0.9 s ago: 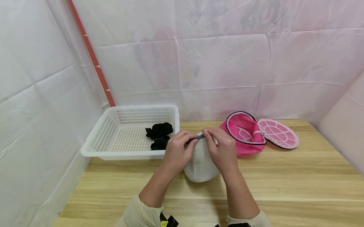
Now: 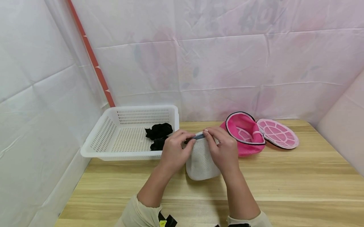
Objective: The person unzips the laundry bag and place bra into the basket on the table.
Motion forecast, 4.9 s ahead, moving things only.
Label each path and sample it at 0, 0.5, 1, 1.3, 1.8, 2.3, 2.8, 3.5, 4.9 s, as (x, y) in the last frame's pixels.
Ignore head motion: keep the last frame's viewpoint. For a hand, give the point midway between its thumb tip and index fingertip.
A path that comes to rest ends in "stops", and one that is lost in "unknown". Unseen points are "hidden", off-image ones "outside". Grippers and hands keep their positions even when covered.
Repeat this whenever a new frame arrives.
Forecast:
right hand: (210, 133) (205, 135) (202, 136) (204, 135) (207, 134) (211, 131) (210, 132) (202, 136) (212, 132)

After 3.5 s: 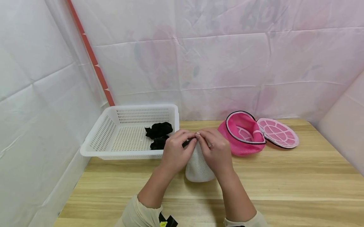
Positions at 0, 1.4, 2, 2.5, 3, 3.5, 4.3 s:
right hand: (202, 135) (212, 131) (209, 132) (204, 133) (204, 134) (207, 132) (213, 129)

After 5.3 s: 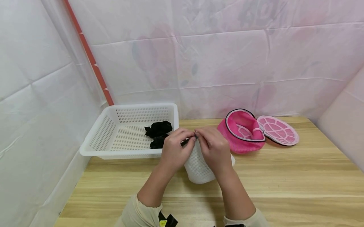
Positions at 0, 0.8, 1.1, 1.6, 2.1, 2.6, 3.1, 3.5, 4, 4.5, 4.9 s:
right hand: (202, 133) (207, 130) (209, 129) (213, 127) (213, 127) (208, 128) (202, 131) (203, 131) (207, 129) (214, 126) (219, 125)

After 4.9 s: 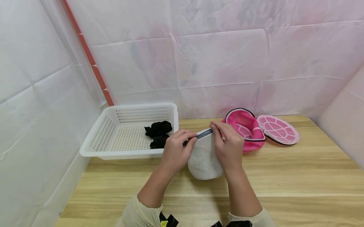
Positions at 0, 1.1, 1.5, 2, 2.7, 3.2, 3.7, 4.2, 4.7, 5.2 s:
white mesh laundry bag: (205, 155) (204, 162) (206, 164) (206, 161) (205, 160) stops
left hand: (203, 138) (205, 142) (206, 146) (204, 148) (202, 146) (206, 143) (206, 145) (204, 142) (202, 142) (207, 144)
right hand: (218, 124) (204, 136) (206, 139) (206, 145) (210, 139) (207, 141) (207, 141) (210, 138) (213, 135) (207, 140)

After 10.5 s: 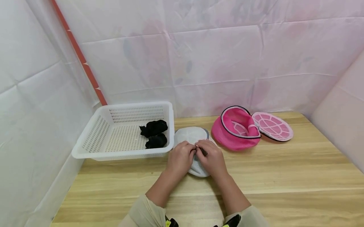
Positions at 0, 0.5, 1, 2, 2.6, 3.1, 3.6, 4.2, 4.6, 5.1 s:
right hand: (202, 148) (206, 145) (212, 142) (204, 145) (205, 146) (206, 144) (209, 143) (208, 143) (205, 145) (204, 146)

